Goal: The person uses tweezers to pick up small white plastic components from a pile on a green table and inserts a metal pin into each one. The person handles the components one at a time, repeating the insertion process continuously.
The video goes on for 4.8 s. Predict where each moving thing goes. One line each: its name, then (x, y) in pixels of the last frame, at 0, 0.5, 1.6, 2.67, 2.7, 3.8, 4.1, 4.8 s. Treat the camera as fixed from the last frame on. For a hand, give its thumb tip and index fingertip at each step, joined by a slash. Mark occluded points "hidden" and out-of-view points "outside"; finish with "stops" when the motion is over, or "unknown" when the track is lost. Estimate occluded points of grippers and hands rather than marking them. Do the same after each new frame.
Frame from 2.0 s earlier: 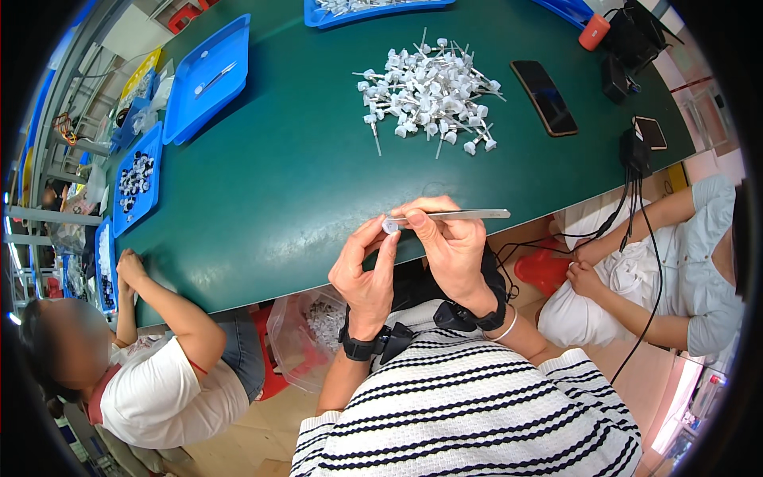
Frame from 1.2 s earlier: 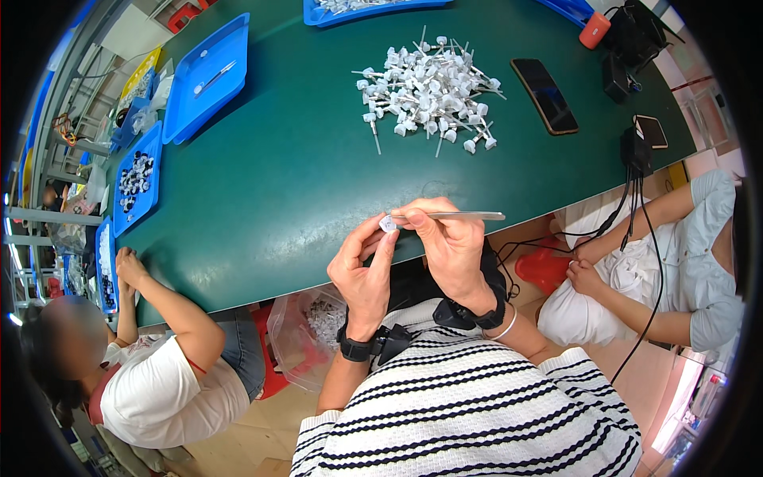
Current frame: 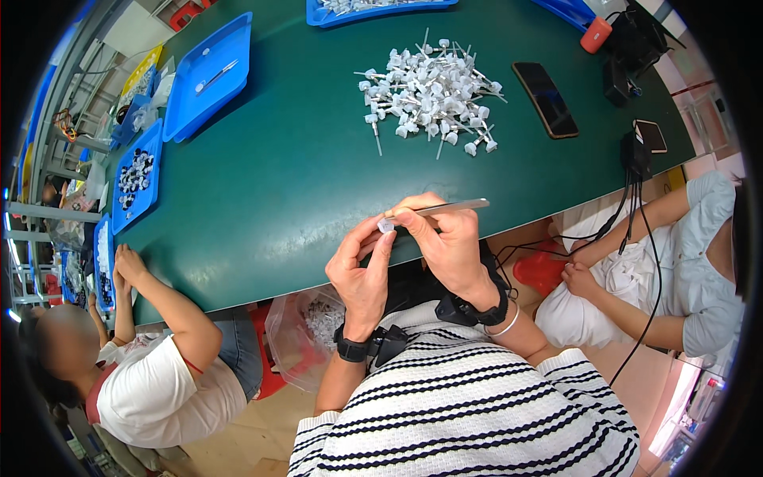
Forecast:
metal tweezers: (440, 209) (444, 215) (452, 215) (489, 192) (488, 190) (481, 220) (479, 209) (473, 206)
white plastic component with pin: (372, 120) (372, 120) (372, 120) (372, 120) (372, 120) (408, 220) (413, 213) (415, 213)
left hand: (389, 235)/(380, 216) (390, 236)/(380, 216) (384, 233)/(382, 212) (315, 284)/(312, 277) (327, 253)/(327, 248) (404, 230)/(408, 212) (410, 224)/(406, 206) (413, 223)/(407, 207)
right hand: (400, 213)/(401, 216) (403, 216)/(402, 213) (410, 218)/(403, 217) (462, 189)/(453, 188) (461, 187)/(453, 186) (445, 218)/(433, 209) (441, 205)/(431, 200) (435, 203)/(428, 202)

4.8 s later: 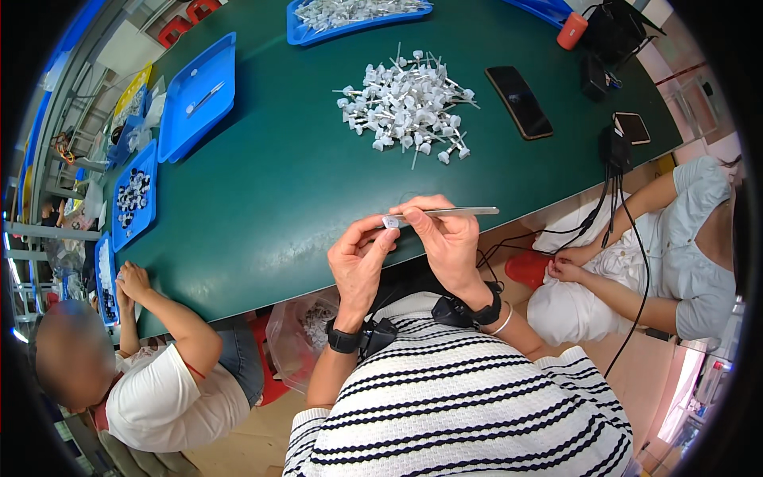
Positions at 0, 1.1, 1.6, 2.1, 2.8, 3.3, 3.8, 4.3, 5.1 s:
metal tweezers: (444, 212) (436, 216) (441, 214) (437, 214) (437, 214) (434, 213) (430, 209) (415, 203) (451, 212)
white plastic component with pin: (391, 222) (391, 224) (387, 217) (387, 219) (387, 220) (385, 222) (382, 220) (380, 223) (371, 240)
left hand: (391, 231)/(386, 216) (392, 234)/(387, 219) (388, 227)/(381, 214) (387, 227)/(380, 215) (388, 231)/(381, 218) (384, 232)/(380, 218) (385, 231)/(375, 213) (382, 232)/(372, 216) (373, 238)/(371, 227)
right hand: (407, 212)/(402, 211) (398, 218)/(398, 218) (402, 211)/(396, 208) (400, 211)/(395, 210) (402, 211)/(396, 209) (397, 212)/(397, 212) (393, 208)/(396, 211) (386, 210)/(387, 212) (414, 217)/(416, 214)

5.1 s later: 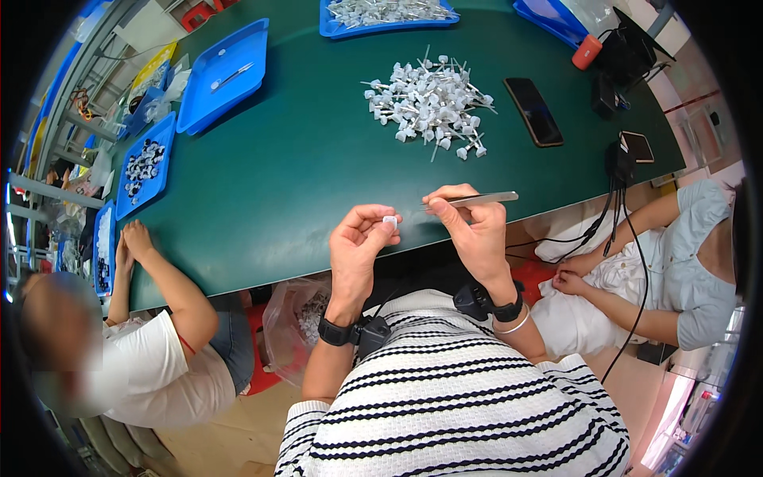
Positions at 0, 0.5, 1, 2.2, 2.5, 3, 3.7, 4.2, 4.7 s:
metal tweezers: (470, 200) (499, 189) (496, 195) (461, 206) (456, 216) (456, 205) stops
white plastic component with pin: (390, 221) (298, 333) hidden hidden hidden hidden hidden hidden hidden
left hand: (391, 221)/(390, 211) (284, 335)/(272, 321) (428, 129)/(442, 121) (380, 215)/(377, 201) (384, 216)/(387, 204) (391, 213)/(390, 198) stops
right hand: (434, 202)/(435, 200) (473, 185)/(468, 184) (472, 190)/(471, 193) (427, 206)/(420, 195) (418, 213)/(418, 199) (419, 202)/(415, 192) (413, 199)/(410, 192) stops

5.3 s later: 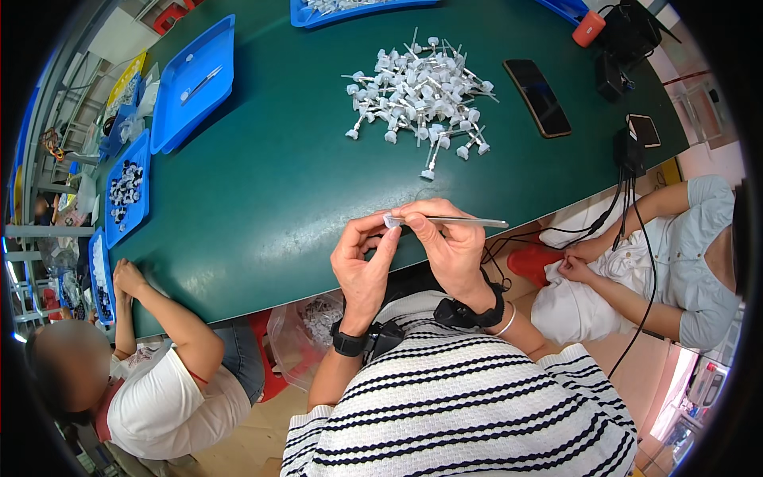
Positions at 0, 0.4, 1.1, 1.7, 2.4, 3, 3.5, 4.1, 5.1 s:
metal tweezers: (449, 221) (450, 220) (438, 223) (453, 212) (454, 214) (452, 212) (446, 211) (438, 206) (478, 212)
white plastic component with pin: (392, 221) (393, 221) (390, 224) (392, 221) (393, 222) (392, 222) (390, 222) (392, 224) (372, 235)
left hand: (394, 231)/(385, 216) (394, 231)/(386, 217) (394, 232)/(385, 219) (395, 231)/(384, 218) (396, 232)/(386, 218) (395, 232)/(384, 218) (395, 231)/(384, 215) (396, 233)/(386, 215) (372, 233)/(375, 225)
right hand: (408, 217)/(403, 211) (409, 216)/(404, 214) (399, 221)/(398, 217) (410, 210)/(409, 211) (412, 210)/(408, 208) (411, 210)/(410, 210) (405, 212)/(406, 210) (401, 211)/(403, 211) (449, 212)/(443, 207)

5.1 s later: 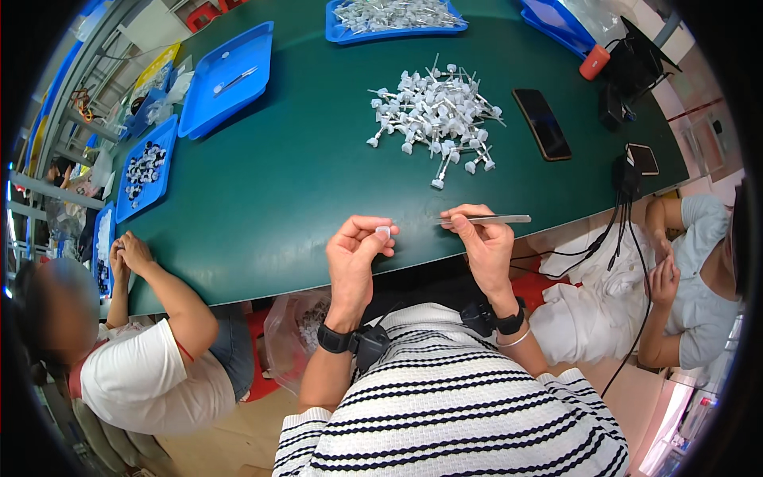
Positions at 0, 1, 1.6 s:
white plastic component with pin: (373, 142) (372, 139) (401, 216)
left hand: (383, 230)/(386, 223) (357, 155)/(376, 142) (401, 229)/(394, 208)
right hand: (455, 217)/(449, 213) (453, 229)/(451, 233) (439, 217)/(432, 209)

